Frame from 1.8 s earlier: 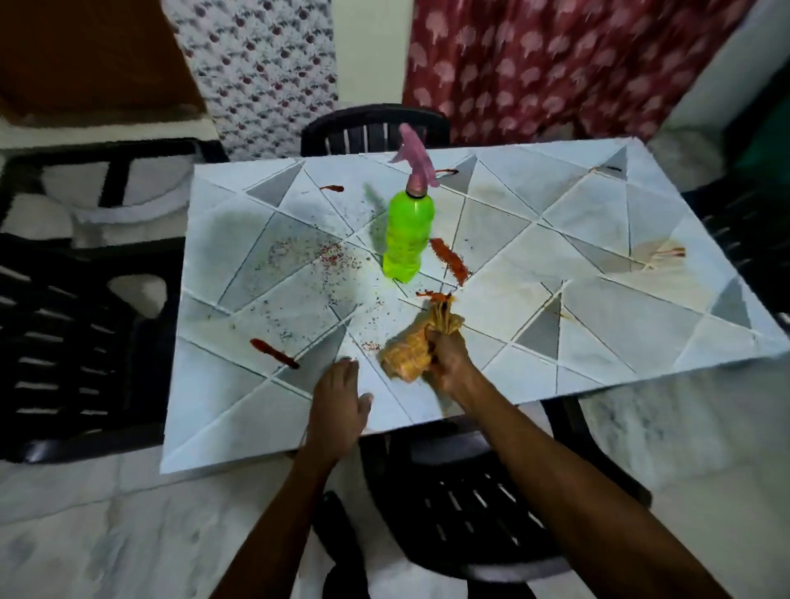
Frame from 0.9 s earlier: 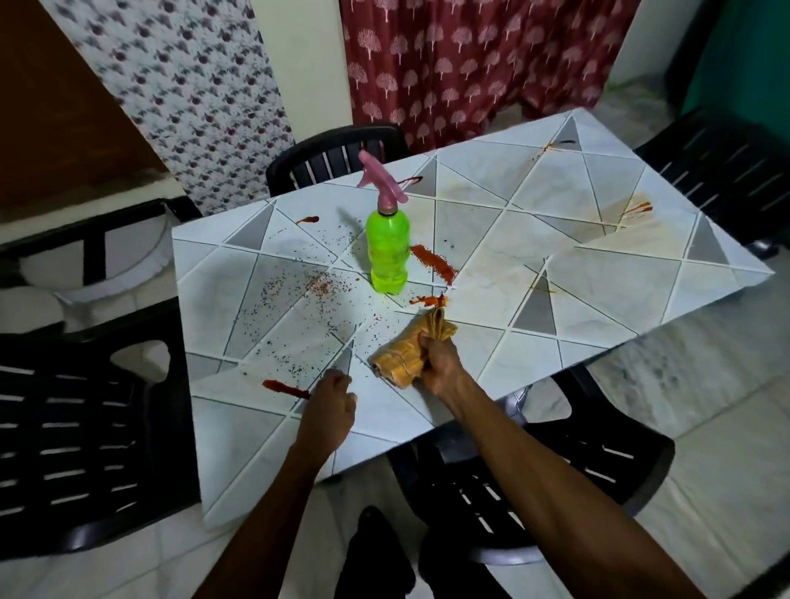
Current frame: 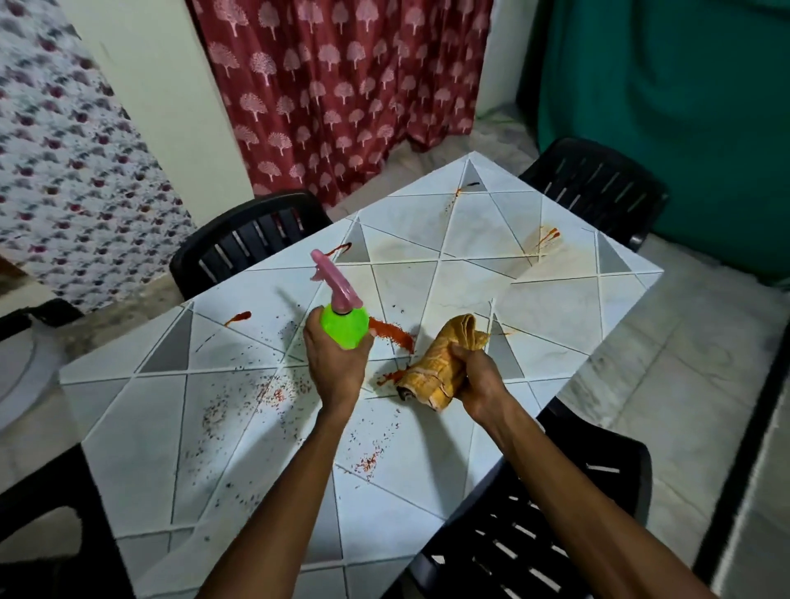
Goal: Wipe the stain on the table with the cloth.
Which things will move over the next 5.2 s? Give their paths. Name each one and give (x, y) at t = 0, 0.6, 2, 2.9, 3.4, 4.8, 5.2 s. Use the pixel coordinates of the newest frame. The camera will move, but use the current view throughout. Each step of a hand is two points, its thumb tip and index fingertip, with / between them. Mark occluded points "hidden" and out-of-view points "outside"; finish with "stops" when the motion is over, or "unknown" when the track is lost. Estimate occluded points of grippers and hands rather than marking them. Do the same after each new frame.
yellow-orange cloth: (442, 362) (547, 351) (481, 362) (390, 410) (432, 316) (522, 355) (437, 390)
green spray bottle with pink nozzle: (344, 320) (469, 281) (544, 262) stops
left hand: (377, 332)/(326, 309) (499, 287)/(461, 258) (382, 379)/(365, 365) (306, 414)/(289, 389) (311, 397)/(291, 380) (382, 412)/(368, 379) (377, 408)/(365, 381)
right hand: (449, 350)/(450, 345) (560, 341)/(541, 343) (477, 347)/(477, 343) (391, 401)/(385, 381) (420, 302)/(424, 300) (522, 345)/(522, 338) (433, 382)/(428, 368)

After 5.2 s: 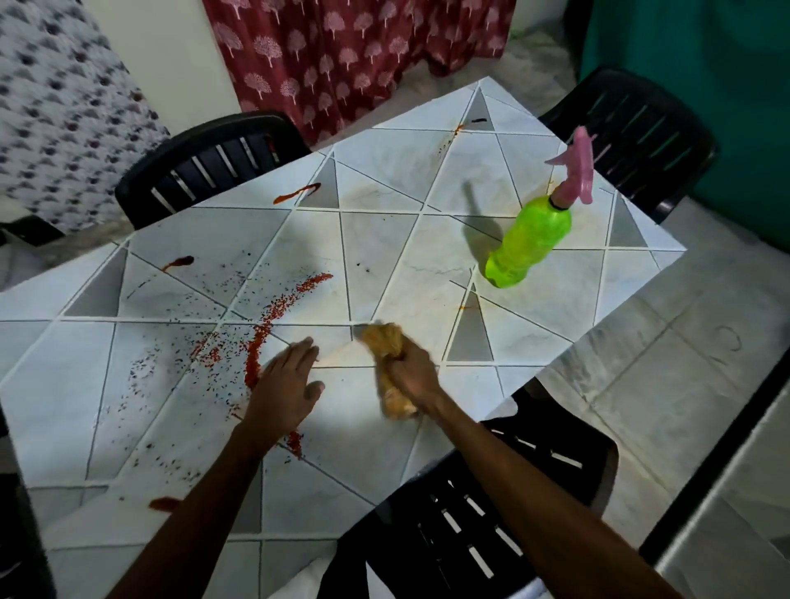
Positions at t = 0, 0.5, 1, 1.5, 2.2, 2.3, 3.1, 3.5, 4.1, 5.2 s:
yellow-orange cloth: (389, 368) (431, 370) (426, 370) (309, 388) (311, 403) (301, 383) (292, 266) (227, 387) (264, 270) (220, 375)
left hand: (320, 380)/(313, 348) (297, 369)/(309, 356) (300, 354)/(311, 344) (226, 360)/(232, 340) (209, 367)/(205, 347) (207, 362)/(202, 341) (191, 356)/(177, 340) (175, 373)/(162, 357) (166, 353)/(141, 333) (135, 362)/(121, 347)
right hand: (383, 360)/(384, 341) (428, 361)/(423, 351) (425, 362)/(423, 348) (305, 374)/(307, 359) (311, 392)/(316, 377) (300, 370)/(306, 359) (269, 256)/(287, 257) (221, 404)/(226, 382) (260, 266)/(252, 246) (218, 367)/(210, 367)

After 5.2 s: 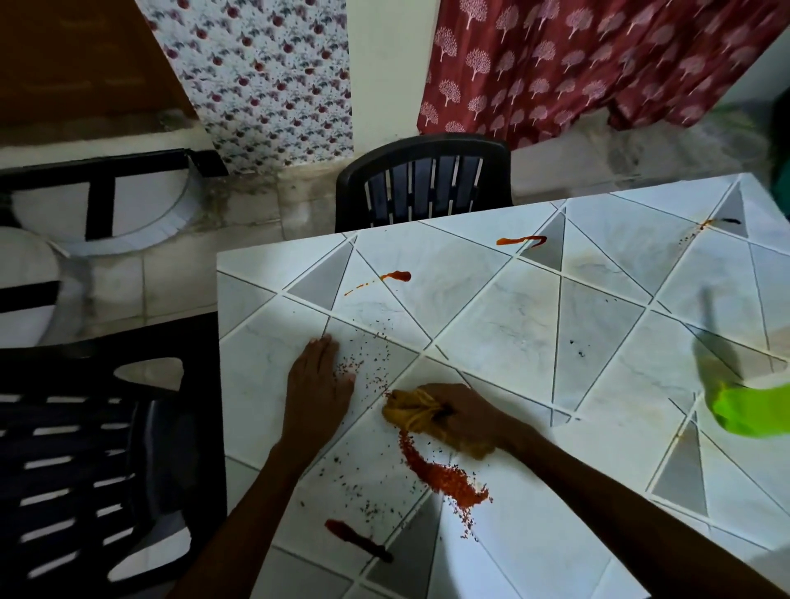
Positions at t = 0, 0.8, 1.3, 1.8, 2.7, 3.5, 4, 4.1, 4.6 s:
yellow-orange cloth: (426, 419) (381, 237) (357, 396) (393, 367) (328, 443) (408, 434) (279, 323) (260, 308) (309, 396)
left hand: (351, 373)/(332, 346) (307, 380)/(289, 357) (307, 405)/(294, 384) (284, 423)/(262, 403) (271, 484)/(240, 455) (280, 531)/(252, 500) (262, 451)/(235, 423) (261, 449)/(236, 423) (259, 446)/(246, 431)
right hand: (430, 413)/(413, 403) (365, 234)/(370, 225) (373, 402)/(365, 390) (387, 359)/(371, 343) (338, 439)/(309, 432) (431, 430)/(391, 411) (276, 319)/(262, 302) (258, 306)/(245, 296) (309, 390)/(293, 377)

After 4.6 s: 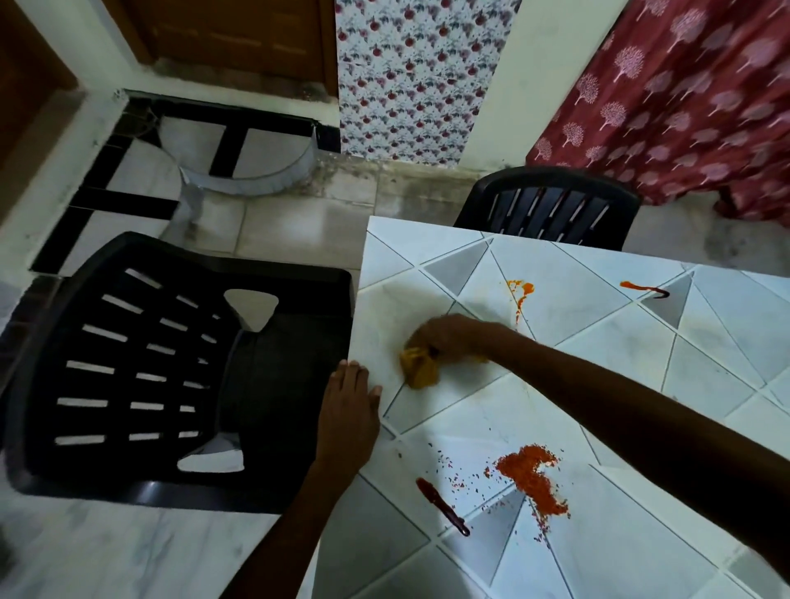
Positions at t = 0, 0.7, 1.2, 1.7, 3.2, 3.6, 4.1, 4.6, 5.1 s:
yellow-orange cloth: (423, 364) (394, 385) (454, 471) (523, 505) (503, 416) (513, 487) (429, 383) (498, 500) (617, 464)
left hand: (376, 392)/(363, 376) (357, 443)/(346, 408) (368, 480)/(349, 437) (399, 497)/(384, 454) (445, 445)/(434, 404) (436, 442)/(425, 407) (380, 463)/(366, 427) (399, 464)/(382, 428) (473, 490)/(466, 447)
right hand: (429, 358)/(411, 343) (408, 388)/(388, 377) (453, 466)/(435, 451) (538, 507)/(508, 490) (506, 419)/(489, 394) (526, 497)/(499, 466) (433, 384)/(426, 370) (506, 497)/(477, 477) (614, 461)/(613, 437)

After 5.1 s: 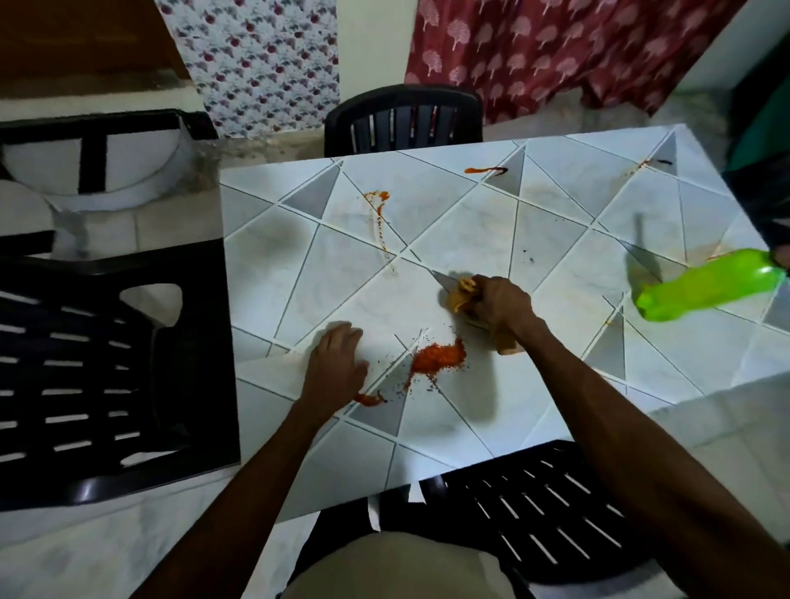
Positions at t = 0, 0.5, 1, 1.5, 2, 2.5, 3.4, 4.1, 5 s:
yellow-orange cloth: (475, 309) (415, 351) (377, 402) (381, 412) (434, 391) (559, 352) (430, 411) (559, 267) (458, 389)
left hand: (363, 367)/(354, 339) (355, 365)/(352, 340) (338, 381)/(333, 356) (316, 423)/(294, 391) (330, 422)/(310, 394) (404, 374)/(403, 351) (378, 358)/(371, 341) (410, 344)/(394, 322) (387, 347)/(395, 320)
right hand: (470, 306)/(470, 290) (415, 356)/(405, 331) (382, 423)/(367, 393) (387, 426)/(368, 399) (432, 384)/(417, 360) (567, 344)/(563, 327) (441, 404)/(416, 386) (563, 256)/(560, 254) (459, 375)/(448, 365)

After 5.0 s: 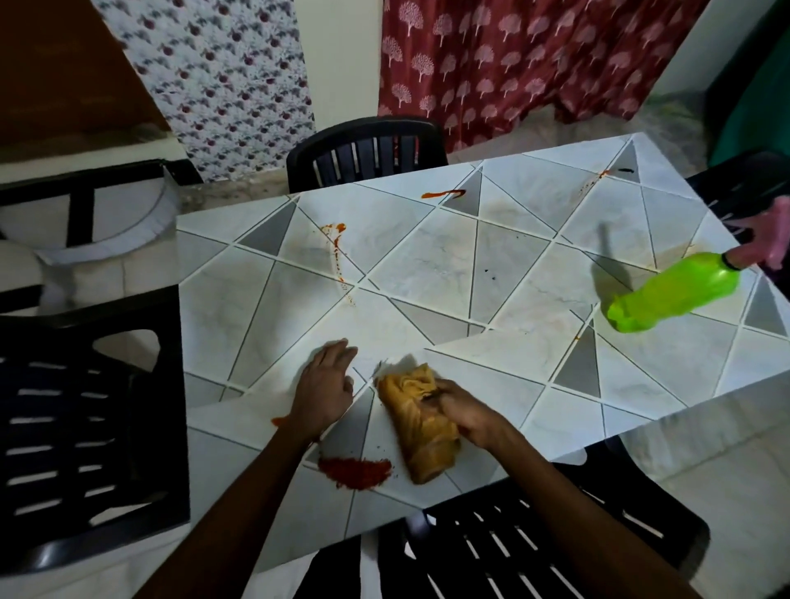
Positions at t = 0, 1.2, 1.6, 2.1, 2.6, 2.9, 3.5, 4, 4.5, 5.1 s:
yellow-orange cloth: (418, 421) (519, 370) (570, 324) (390, 399) (427, 399) (339, 447) (336, 400) (333, 433) (350, 440) (339, 450)
left hand: (345, 382)/(353, 352) (396, 381)/(393, 351) (381, 382)/(386, 357) (334, 388)/(342, 368) (306, 400)/(311, 378) (293, 402)/(299, 381) (287, 400)/(296, 381) (275, 408)/(283, 387) (313, 410)/(320, 406) (300, 430)/(296, 415)
right hand: (419, 407)/(407, 396) (518, 375)/(541, 361) (574, 334)/(582, 323) (409, 413)/(402, 390) (443, 418)/(443, 391) (354, 453)/(349, 424) (350, 415)/(344, 392) (361, 437)/(341, 413) (353, 464)/(355, 402) (334, 447)/(332, 425)

